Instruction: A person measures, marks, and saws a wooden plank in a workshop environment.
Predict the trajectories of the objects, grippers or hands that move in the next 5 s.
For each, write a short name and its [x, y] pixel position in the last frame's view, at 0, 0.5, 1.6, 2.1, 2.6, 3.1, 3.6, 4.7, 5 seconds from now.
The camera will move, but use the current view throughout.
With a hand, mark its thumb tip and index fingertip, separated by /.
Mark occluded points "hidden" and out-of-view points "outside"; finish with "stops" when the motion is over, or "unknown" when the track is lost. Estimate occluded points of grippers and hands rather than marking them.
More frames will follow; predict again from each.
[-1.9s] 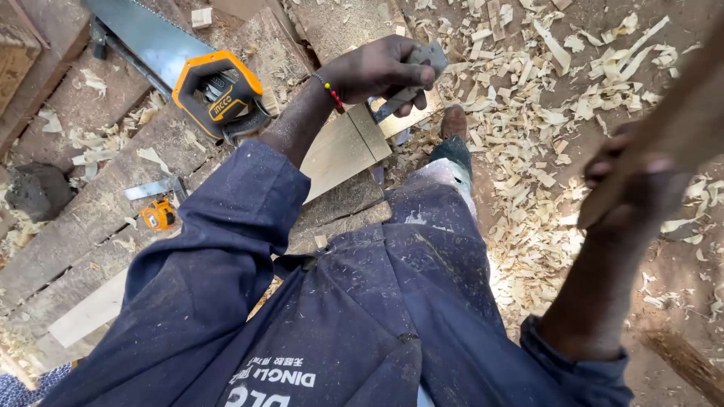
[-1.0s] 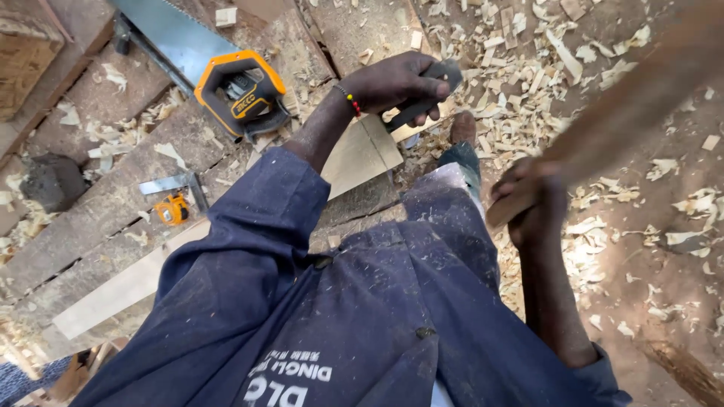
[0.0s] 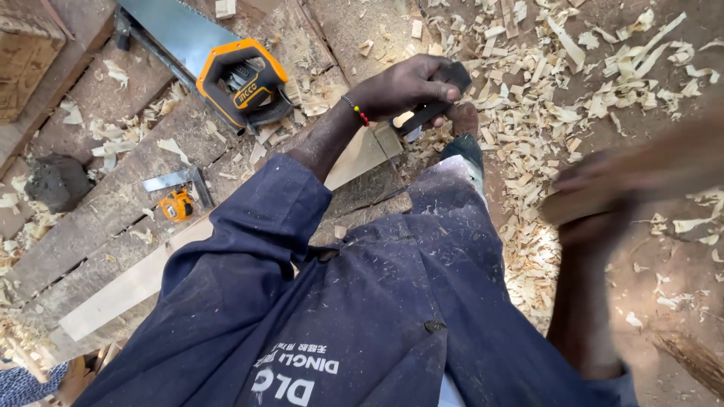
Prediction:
flat metal plane blade: [437, 97] [416, 113] [415, 76] [416, 82] [403, 87] [400, 97] [386, 110] [396, 129] [397, 136]
reddish wooden mallet: [650, 170] [486, 150] [547, 114] [615, 93] [475, 130] [544, 114] [467, 130] [553, 146] [568, 140]
left hand: [459, 98]/[464, 93] [437, 109]/[428, 114] [430, 75]/[426, 77] [433, 87]/[430, 86] [429, 91]/[427, 90] [426, 94]/[420, 95] [418, 102]/[416, 99] [424, 110]/[420, 105] [429, 119]/[422, 116]
right hand: [633, 185]/[590, 176] [476, 227]/[502, 205] [515, 186]/[535, 157] [570, 166]/[592, 135] [474, 214]/[495, 182] [484, 200]/[500, 171] [464, 208]/[476, 177] [515, 211]/[524, 201] [528, 209]/[538, 192]

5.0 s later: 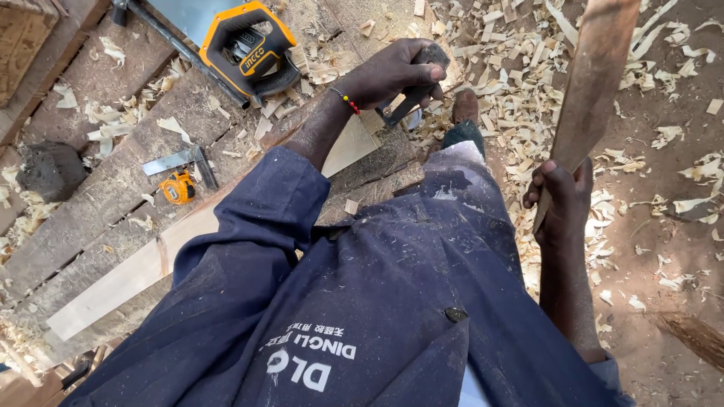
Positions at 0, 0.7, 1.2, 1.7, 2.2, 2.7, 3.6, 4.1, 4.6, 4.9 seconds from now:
flat metal plane blade: [416, 86] [419, 93] [413, 108] [415, 94] [386, 52] [163, 113] [142, 102] stops
reddish wooden mallet: [588, 90] [577, 108] [467, 156] [503, 143] [466, 135] [206, 137] [226, 111] stops
hand saw with orange and black handle: [217, 20] [217, 20] [217, 20] [217, 20] [217, 20] [217, 20] [364, 25] [493, 174] [511, 266] [455, 199]
long pale wooden plank: [198, 226] [198, 226] [198, 226] [198, 226] [198, 226] [198, 226] [222, 215] [229, 222] stops
left hand: [445, 74]/[437, 74] [443, 97]/[440, 96] [426, 104]/[427, 102] [389, 105]/[391, 106] [332, 46]/[350, 70] [177, 150]/[168, 151] [340, 171]/[315, 134] [456, 161]/[424, 107] [377, 150]/[327, 99] [374, 149]/[329, 98]
right hand: [549, 163]/[556, 149] [520, 200]/[518, 192] [466, 222]/[482, 198] [482, 210]/[500, 199] [447, 205]/[475, 194] [247, 171]/[255, 128] [413, 100]/[436, 94] [517, 220]/[520, 234] [538, 294]/[542, 297] [493, 201]/[496, 188]

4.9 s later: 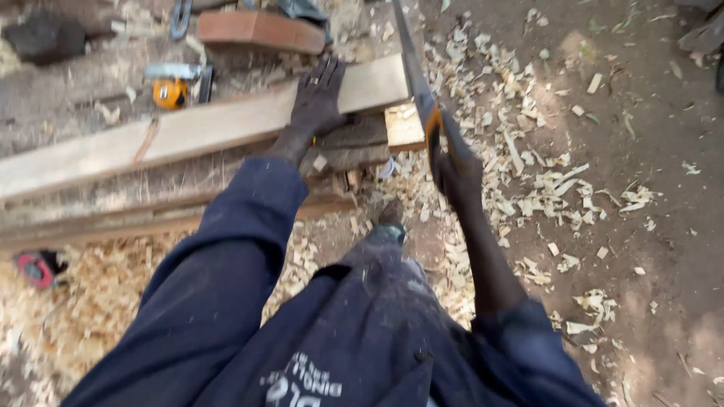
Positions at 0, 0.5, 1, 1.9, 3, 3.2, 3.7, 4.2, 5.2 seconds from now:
hand saw with orange and black handle: [421, 96] [438, 161] [442, 183] [469, 100] outside [135, 52] stops
metal hand plane: [303, 9] [303, 9] [303, 9] [303, 9] [303, 9] [303, 9] outside [415, 1] [405, 49]
left hand: [361, 116]/[345, 58] [354, 109]/[348, 54] [357, 118]/[347, 60] [356, 116]/[345, 57] [350, 94]/[332, 79] [344, 95]/[329, 76] [348, 108]/[345, 64] [347, 120]/[349, 60] [350, 119]/[349, 57]
right hand: [440, 153]/[445, 141] [451, 214]/[458, 216] [455, 246]/[459, 260] [476, 169]/[471, 193] [212, 52]/[199, 22] [281, 40]/[285, 5] [314, 39]/[298, 33] [416, 20]/outside [414, 82]/[409, 72]

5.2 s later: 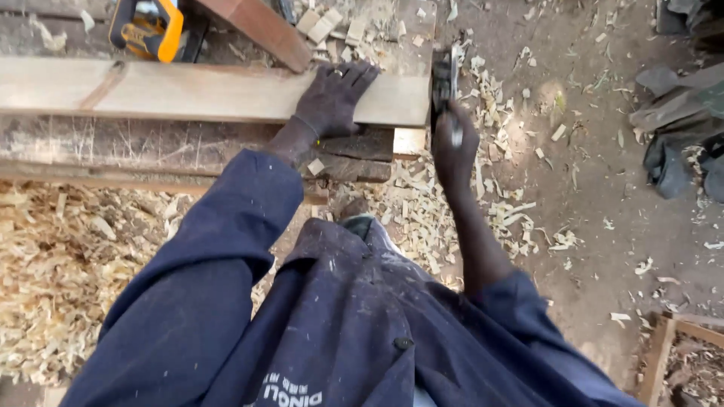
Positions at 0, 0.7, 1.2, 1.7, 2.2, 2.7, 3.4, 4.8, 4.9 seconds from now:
hand saw with orange and black handle: [149, 20] [149, 20] [149, 20] [149, 20] [149, 20] [149, 20] outside [506, 149] [507, 161]
long pale wooden plank: [175, 90] [174, 92] [175, 92] [176, 98] [174, 91] [165, 90] [149, 88] [233, 112] [237, 95]
metal hand plane: [446, 90] [445, 130] [444, 134] [440, 146] [439, 147] outside [334, 19] stops
left hand: [360, 135]/[377, 72] [362, 135]/[378, 73] [360, 135]/[376, 71] [359, 134]/[376, 68] [359, 134]/[376, 70] [367, 129]/[375, 67] [368, 128]/[372, 90] [370, 130]/[384, 73] [366, 130]/[385, 72]
right hand: [445, 125]/[440, 112] [439, 160]/[449, 139] [440, 160]/[438, 143] [443, 168]/[450, 147] [440, 170]/[447, 151] [360, 2]/outside [148, 40]/[112, 0] [486, 174]/[469, 158] [486, 205]/[469, 188]

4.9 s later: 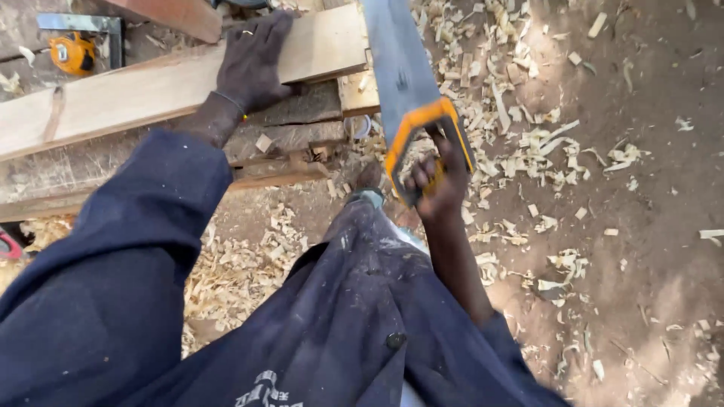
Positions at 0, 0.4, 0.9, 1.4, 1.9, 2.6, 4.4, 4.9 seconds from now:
hand saw with orange and black handle: [407, 90] [397, 53] [374, 94] [374, 104] [409, 160] outside outside outside
long pale wooden plank: [134, 96] [135, 105] [134, 99] [121, 102] [120, 104] [93, 107] [151, 245] [19, 142]
left hand: [300, 95]/[291, 22] [299, 97]/[290, 26] [301, 97]/[292, 26] [297, 96]/[287, 22] [300, 98]/[288, 21] [297, 82]/[285, 41] [35, 258]/[46, 237] outside
right hand: [441, 148]/[425, 132] [428, 94]/[418, 100] [382, 173]/[390, 145] [393, 180]/[400, 169] [442, 230]/[436, 207] [206, 8]/outside [620, 250]/[599, 230] [396, 123]/[402, 119]

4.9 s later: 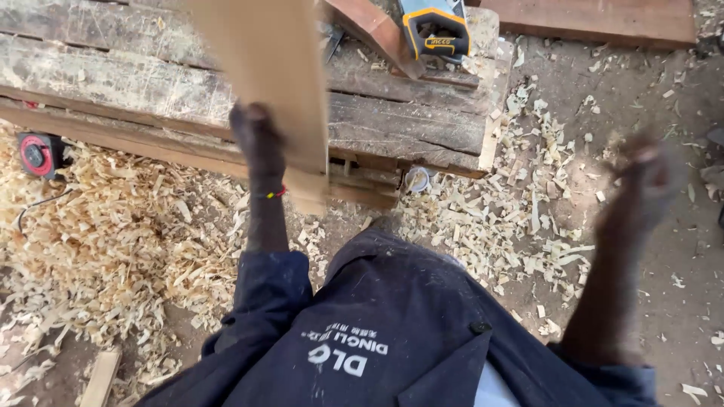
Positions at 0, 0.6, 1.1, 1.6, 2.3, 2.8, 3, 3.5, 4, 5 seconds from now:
long pale wooden plank: [271, 74] [319, 104] [306, 99] [261, 75] [254, 72] stops
orange tape measure: [298, 37] [298, 37] [298, 37] [305, 19] [384, 127] [436, 139] [555, 171] [457, 135] [516, 152] [456, 129]
left hand: [262, 113]/[264, 119] [340, 111]/[303, 94] [331, 48]/[312, 56] [315, 27]/[303, 13] [380, 129]/[375, 130] [335, 103]/[325, 104] [204, 55]/[192, 69] [299, 88]/[325, 90] [205, 66]/[228, 59] [446, 116]/[459, 122]
right hand: [644, 149]/[629, 152] [545, 146]/[575, 102] [519, 129]/[542, 113] [485, 124]/[514, 124] [366, 136]/[373, 97] [424, 147]/[426, 127] [535, 169]/[536, 160] [446, 134]/[447, 132] [501, 153]/[506, 149] [457, 106]/[452, 108]

